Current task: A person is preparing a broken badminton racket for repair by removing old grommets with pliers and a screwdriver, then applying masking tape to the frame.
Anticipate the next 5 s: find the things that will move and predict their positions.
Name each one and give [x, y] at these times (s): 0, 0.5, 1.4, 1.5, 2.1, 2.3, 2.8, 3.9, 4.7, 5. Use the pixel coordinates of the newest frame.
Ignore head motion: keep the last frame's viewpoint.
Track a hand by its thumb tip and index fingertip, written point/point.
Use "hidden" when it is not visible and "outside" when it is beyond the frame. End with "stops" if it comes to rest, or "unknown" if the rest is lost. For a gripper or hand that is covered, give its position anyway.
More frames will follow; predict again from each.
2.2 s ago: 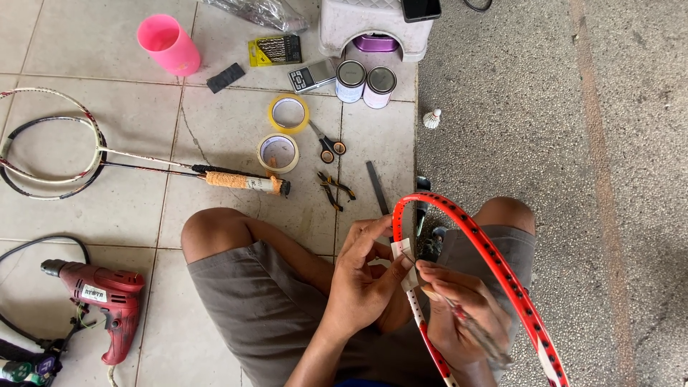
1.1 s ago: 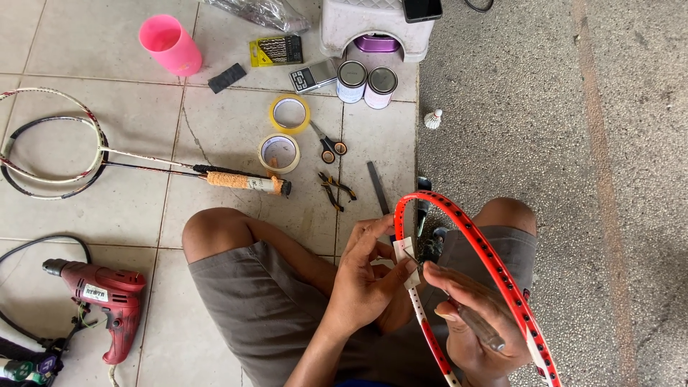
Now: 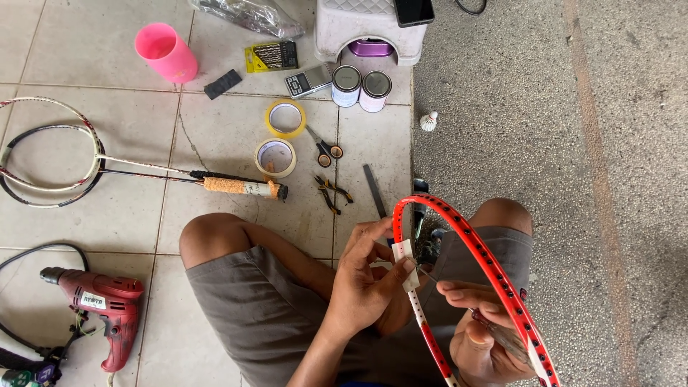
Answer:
red and white badminton racket: [478, 245] [478, 245] [481, 245] [480, 245] [479, 246] [475, 245] [472, 247] [470, 246] [460, 248] [458, 248]
clear-handled screwdriver: [476, 315] [470, 321] [454, 312] [452, 308] [456, 309] [454, 302] [456, 312] [474, 325] [486, 323] [479, 320]
right hand: [485, 331]/[488, 307] [468, 323]/[467, 307] [425, 320]/[461, 303] [423, 313]/[459, 300] [424, 319]/[454, 306] [436, 303]/[440, 289] [447, 326]/[452, 304] [513, 344]/[474, 307] [497, 343]/[506, 326] [487, 333]/[489, 324]

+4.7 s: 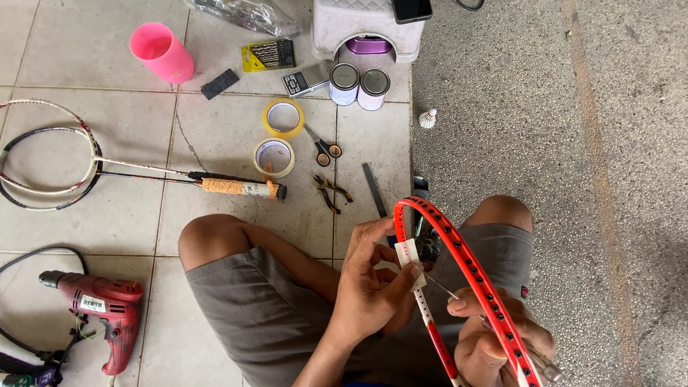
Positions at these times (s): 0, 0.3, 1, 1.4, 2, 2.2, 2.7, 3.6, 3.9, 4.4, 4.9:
red and white badminton racket: [460, 247] [458, 247] [478, 243] [459, 226] [461, 224] [493, 220] [480, 224] [491, 224] [482, 226] [478, 227] [483, 228]
clear-handled screwdriver: [487, 322] [479, 320] [467, 314] [434, 277] [448, 283] [460, 280] [457, 287] [463, 290] [487, 303] [478, 308] [466, 301]
left hand: [416, 267]/[397, 221] [414, 266]/[394, 221] [412, 266]/[394, 218] [402, 248]/[381, 201] [416, 254]/[399, 213] [419, 256]/[402, 212] [415, 255]/[399, 212] stops
right hand: [498, 343]/[507, 326] [487, 333]/[489, 324] [457, 316]/[460, 299] [423, 281]/[421, 267] [422, 283]/[441, 266] [449, 281]/[453, 266] [441, 290]/[458, 279] [470, 302]/[464, 280] [504, 318]/[515, 303] [487, 320]/[491, 305] [457, 307]/[464, 290]

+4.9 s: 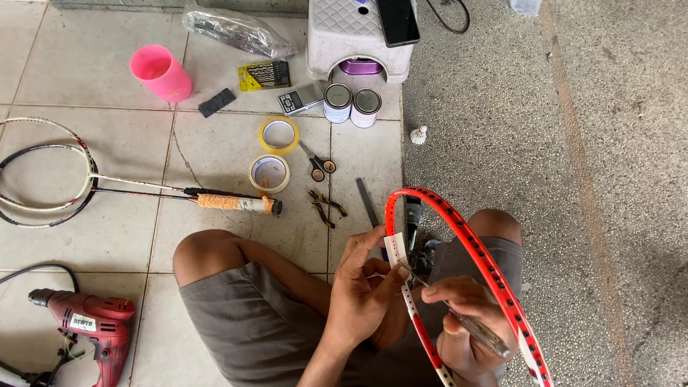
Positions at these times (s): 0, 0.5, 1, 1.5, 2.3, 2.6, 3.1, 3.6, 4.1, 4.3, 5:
red and white badminton racket: [472, 240] [476, 237] [486, 236] [486, 236] [473, 238] [464, 238] [493, 235] [480, 237] [476, 237] [471, 240] [464, 244]
clear-handled screwdriver: [457, 312] [448, 300] [454, 300] [457, 299] [471, 319] [447, 318] [457, 309] [454, 310] [466, 306] [495, 325] [486, 341]
left hand: [403, 267]/[390, 230] [411, 273]/[394, 227] [409, 275]/[393, 227] [411, 273]/[393, 226] [409, 273]/[393, 227] [407, 274]/[393, 229] [413, 287]/[392, 225] stops
right hand: [448, 317]/[455, 301] [429, 297]/[444, 288] [434, 301]/[456, 292] [454, 301]/[464, 293] [474, 325]/[475, 312] [431, 327]/[439, 303] [442, 295]/[458, 298] [437, 302]/[455, 297] [455, 306]/[459, 295] [497, 332]/[502, 317] [490, 333]/[491, 331]

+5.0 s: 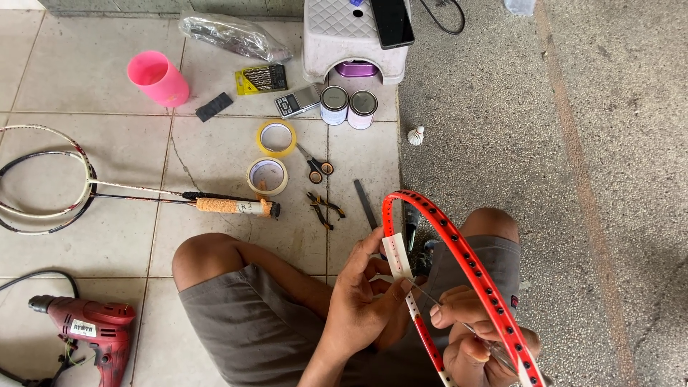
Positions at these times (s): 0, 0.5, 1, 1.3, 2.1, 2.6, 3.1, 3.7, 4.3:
red and white badminton racket: [458, 242] [466, 242] [493, 245] [506, 236] stops
clear-handled screwdriver: [480, 338] [479, 340] [472, 340] [476, 334] [473, 324] [476, 325] [486, 316] [496, 337] [488, 340]
right hand: [484, 330]/[485, 328] [476, 345]/[478, 328] [455, 340]/[461, 322] [456, 324]/[462, 316] [451, 318]/[474, 312] [453, 312]/[474, 308] [478, 322]/[489, 306] [489, 340]/[500, 325] [479, 344]/[488, 327]

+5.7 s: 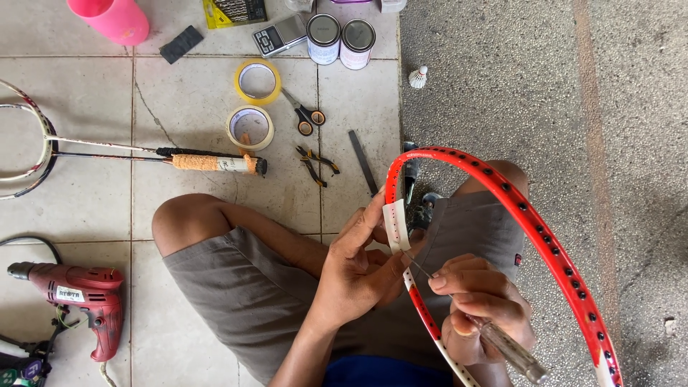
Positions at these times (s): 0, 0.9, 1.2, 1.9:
red and white badminton racket: [519, 206] [514, 203] [525, 196] [390, 191]
clear-handled screwdriver: [476, 320] [451, 316] [451, 308] hidden
left hand: [411, 255]/[388, 189] [411, 258]/[386, 190] [408, 254]/[386, 187] [347, 200]/[313, 149]
right hand: [457, 312]/[463, 302] [432, 306]/[441, 291] [427, 307]/[448, 295] [362, 149]/[361, 143]

